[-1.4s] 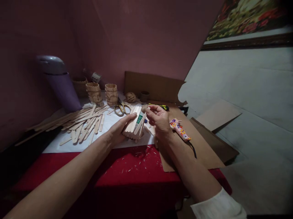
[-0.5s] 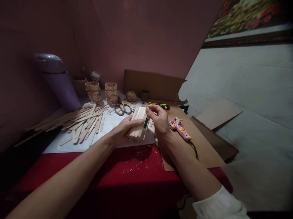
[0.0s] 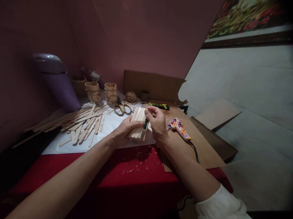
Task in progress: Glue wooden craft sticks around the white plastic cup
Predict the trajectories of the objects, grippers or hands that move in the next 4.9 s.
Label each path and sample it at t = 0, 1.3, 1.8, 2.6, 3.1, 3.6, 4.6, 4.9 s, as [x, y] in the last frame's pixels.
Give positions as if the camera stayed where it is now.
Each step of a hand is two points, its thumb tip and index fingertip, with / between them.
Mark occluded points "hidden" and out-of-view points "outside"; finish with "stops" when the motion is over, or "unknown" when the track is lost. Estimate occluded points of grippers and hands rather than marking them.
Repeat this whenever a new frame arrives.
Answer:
plastic cup covered with craft sticks: [139, 125] [128, 113] [130, 113] [127, 111] [127, 111] [127, 111] [120, 110] [121, 112]
wooden craft stick: [146, 130] hidden [139, 110] [136, 109] [136, 109] [137, 109] hidden hidden
left hand: [147, 122]/[145, 115] [135, 110]/[130, 107] [136, 111]/[132, 107] [134, 109]/[128, 105] [134, 109]/[127, 105] [135, 110]/[127, 105] [130, 115]/[116, 99] [129, 113]/[115, 98]

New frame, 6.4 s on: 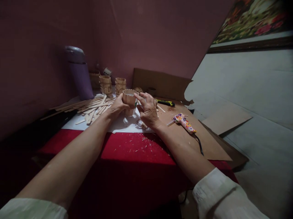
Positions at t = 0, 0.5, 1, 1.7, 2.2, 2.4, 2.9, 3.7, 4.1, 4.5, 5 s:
left hand: [134, 107]/[131, 95] [135, 108]/[131, 95] [135, 108]/[131, 96] [138, 105]/[134, 96] [135, 110]/[135, 98] [135, 111]/[135, 99] [135, 111]/[135, 100] [135, 99]/[134, 95] [136, 100]/[136, 97] stops
right hand: [137, 105]/[132, 94] [139, 105]/[133, 95] [139, 105]/[133, 94] [135, 105]/[135, 93] [138, 103]/[132, 95] [139, 104]/[132, 97] [140, 104]/[132, 97] [132, 113]/[133, 101] [134, 111]/[133, 105] [133, 111]/[133, 104] [134, 111]/[133, 107]

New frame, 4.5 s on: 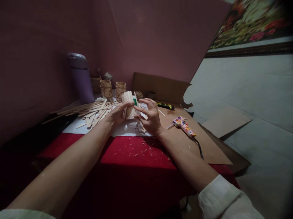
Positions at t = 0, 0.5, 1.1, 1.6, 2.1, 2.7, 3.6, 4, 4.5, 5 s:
wooden craft stick: [137, 103] [138, 103] [136, 102] [134, 101] [136, 104] [138, 107] [137, 109] [137, 110] [137, 107] [133, 102]
left hand: [135, 104]/[136, 102] [136, 104]/[136, 101] [135, 103]/[133, 101] [134, 103]/[131, 100] [135, 112]/[131, 99] [132, 114]/[131, 98] [132, 114]/[132, 102] [134, 114]/[133, 101] [137, 114]/[133, 103] [135, 100]/[130, 100]
right hand: [133, 115]/[133, 108] [134, 115]/[133, 110] [135, 114]/[133, 112] [136, 114]/[132, 112] [146, 106]/[143, 103] [147, 105]/[144, 105] [146, 106]/[144, 107] [147, 107]/[144, 107] [159, 100]/[153, 105] [155, 110]/[152, 112]

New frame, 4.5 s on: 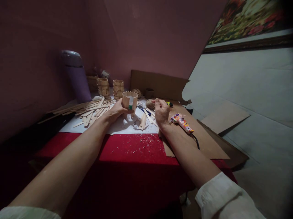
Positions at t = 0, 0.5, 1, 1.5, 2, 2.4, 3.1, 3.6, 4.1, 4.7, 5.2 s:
plastic cup covered with craft sticks: [130, 103] [124, 101] [126, 100] [129, 103] [129, 96] stops
wooden craft stick: [135, 105] [131, 100] hidden hidden hidden hidden hidden hidden hidden hidden hidden
wooden craft stick: hidden hidden [143, 107] [144, 106] [143, 100] [144, 100] [137, 99] [138, 101] [136, 101] [136, 99] [135, 106]
left hand: [134, 112]/[131, 101] [132, 98]/[127, 98] [135, 108]/[125, 97] [136, 110]/[127, 95] [142, 102]/[138, 92] [145, 96]/[142, 103] [132, 87]/[129, 95] [134, 90]/[131, 98] [131, 90]/[128, 97] [136, 85]/[134, 93] [138, 92]/[139, 106]
right hand: [156, 97]/[151, 103] [153, 108]/[150, 110] [150, 113]/[150, 115] [146, 105]/[148, 110] [147, 102]/[149, 108] [147, 101]/[148, 109] [145, 102]/[144, 106] [147, 109]/[144, 109] [145, 105]/[140, 107] [143, 104]/[142, 110] [141, 114]/[139, 118]

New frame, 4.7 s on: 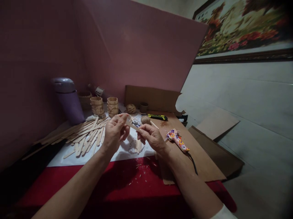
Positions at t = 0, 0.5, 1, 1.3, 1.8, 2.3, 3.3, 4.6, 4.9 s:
wooden craft stick: [131, 126] [131, 131] [126, 125] [128, 128] [124, 125] [123, 125] [144, 128] hidden [148, 141]
left hand: [130, 115]/[129, 119] [133, 119]/[135, 132] [129, 116]/[132, 128] [130, 117]/[132, 129] [129, 116]/[131, 128] [127, 114]/[130, 125] [117, 113]/[109, 112] [122, 116]/[110, 113] [125, 117]/[112, 114]
right hand: [138, 130]/[137, 134] [137, 138]/[136, 141] [136, 133]/[136, 139] [137, 135]/[135, 140] [135, 133]/[136, 140] [141, 129]/[138, 128] [150, 126]/[148, 127] unknown

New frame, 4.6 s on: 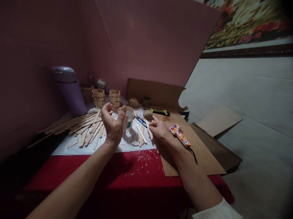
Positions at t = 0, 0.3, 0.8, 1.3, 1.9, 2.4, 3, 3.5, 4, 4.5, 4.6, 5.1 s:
plastic cup covered with craft sticks: [126, 119] [126, 119] [126, 118] [123, 117] [132, 119] [140, 126] stops
floral hot glue gun: [180, 134] [180, 134] [180, 134] [177, 131] [190, 121] [166, 120] [164, 120] [165, 119] [164, 119] [165, 120] [165, 120] [162, 122]
wooden craft stick: hidden hidden hidden [130, 114] [141, 118] [147, 128] stops
left hand: [125, 108]/[113, 104] [128, 109]/[114, 106] [134, 122]/[121, 108] [131, 111]/[124, 109] [138, 115]/[137, 113] [143, 116]/[145, 118] stops

